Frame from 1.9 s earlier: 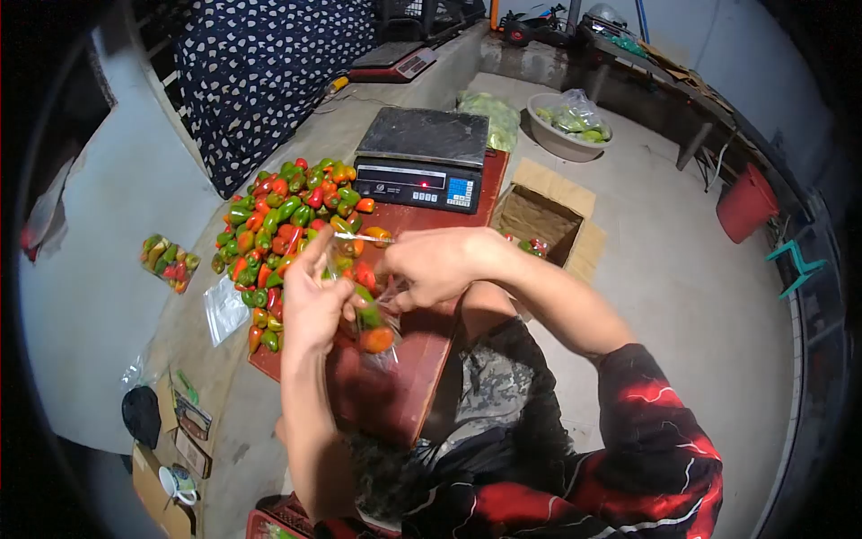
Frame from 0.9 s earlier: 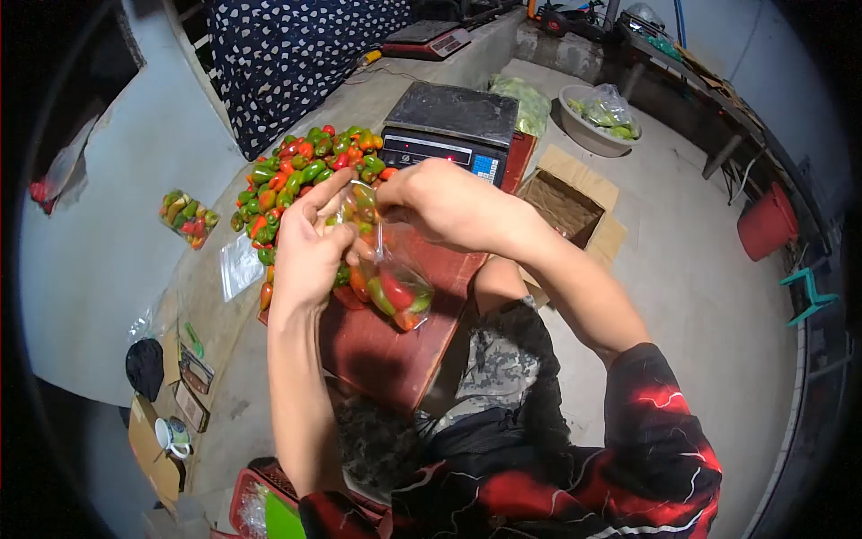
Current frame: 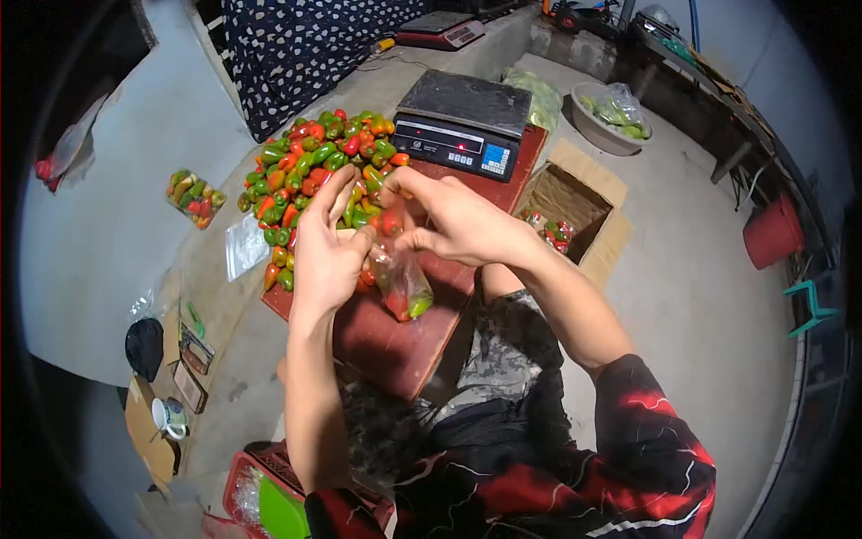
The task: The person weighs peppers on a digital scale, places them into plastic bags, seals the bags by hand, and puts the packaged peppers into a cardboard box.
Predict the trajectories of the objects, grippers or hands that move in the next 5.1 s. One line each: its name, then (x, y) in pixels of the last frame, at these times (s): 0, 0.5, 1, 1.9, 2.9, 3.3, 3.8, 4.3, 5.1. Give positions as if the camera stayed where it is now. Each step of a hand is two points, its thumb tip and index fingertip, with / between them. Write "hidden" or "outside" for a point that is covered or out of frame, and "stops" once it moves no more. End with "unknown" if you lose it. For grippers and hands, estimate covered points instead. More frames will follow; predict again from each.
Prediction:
clear plastic bag of peppers: (401, 283) (413, 302) (411, 294) (409, 291) (428, 289) (428, 306) (409, 286) (482, 324) (478, 311)
left hand: (367, 230)/(353, 171) (425, 312)/(395, 274) (425, 316)/(414, 311) (426, 292)/(406, 278) (415, 276)/(410, 269) (416, 286)/(412, 276) (391, 276)/(390, 271) (414, 328)/(438, 318) (425, 295)/(428, 290)
right hand: (397, 242)/(393, 209) (362, 248)/(364, 238) (343, 255)/(349, 248) (335, 260)/(349, 251) (373, 311)/(371, 300) (428, 268)/(430, 267) (440, 286)/(440, 299) (469, 282)/(464, 297) (457, 309)/(452, 321)

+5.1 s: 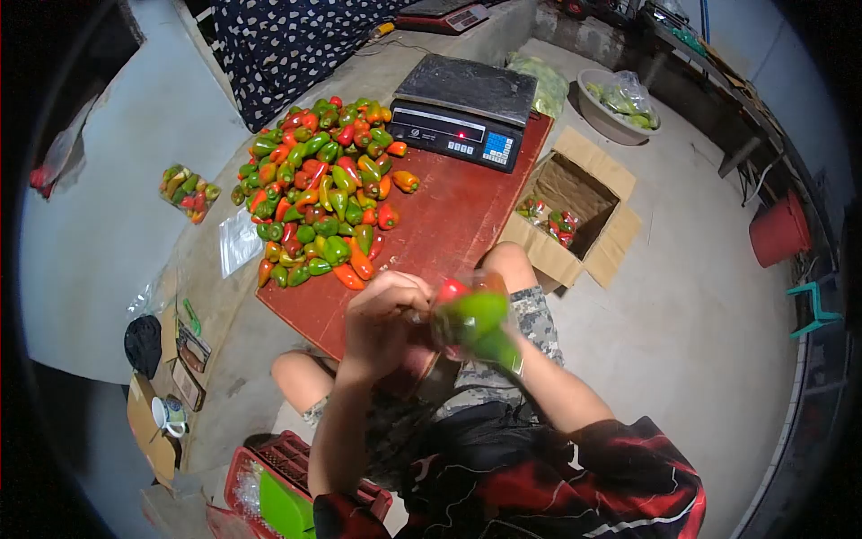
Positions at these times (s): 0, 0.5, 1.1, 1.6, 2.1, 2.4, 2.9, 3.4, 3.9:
clear plastic bag of peppers: (474, 319) (423, 265) (434, 320) (489, 317) (418, 314) (418, 341) (423, 275) (484, 350) (507, 286)
left hand: (416, 304)/(418, 299) (408, 276)/(407, 275) (416, 306)/(423, 302) (438, 320)/(443, 313) (378, 320)/(393, 310) (387, 319)/(397, 311) (397, 288)/(399, 285) (425, 339)/(433, 329) (434, 309)/(437, 298)
right hand: (452, 315)/(447, 327) (445, 308)/(453, 329) (471, 292)/(476, 306) (479, 296)/(468, 286) (472, 293)/(469, 278) (430, 307)/(401, 278) (440, 305)/(450, 332) (483, 293)/(469, 291) (473, 327)/(469, 331)

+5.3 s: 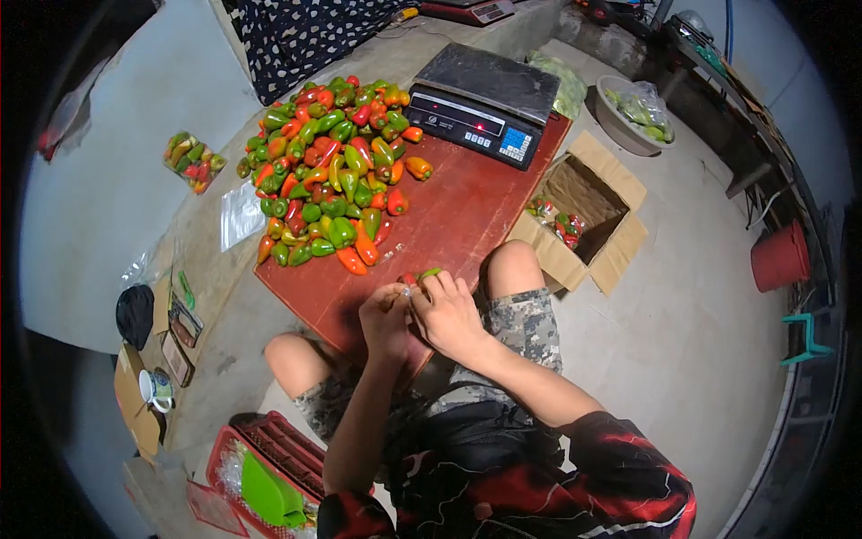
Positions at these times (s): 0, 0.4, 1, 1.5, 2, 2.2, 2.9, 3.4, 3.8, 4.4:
clear plastic bag of peppers: (419, 283) (425, 276) (423, 280) (419, 279) (433, 281) (440, 300) (470, 335) (490, 258) (551, 243) (573, 224)
left hand: (404, 293)/(408, 290) (412, 288)/(417, 289) (416, 283)/(421, 291) (413, 281)/(414, 297) (422, 283)/(427, 287) (431, 288)/(432, 276) (445, 304)/(461, 285) (489, 257)/(454, 220) (477, 277)/(469, 251) (417, 324)/(408, 313)
right hand: (416, 311)/(416, 292) (421, 296)/(423, 283) (428, 290)/(423, 278) (430, 303)/(426, 289) (434, 301)/(431, 283) (441, 298)/(440, 281) (470, 302)/(473, 291) (517, 272)/(522, 233) (577, 249)/(552, 231) (571, 219)/(576, 219)

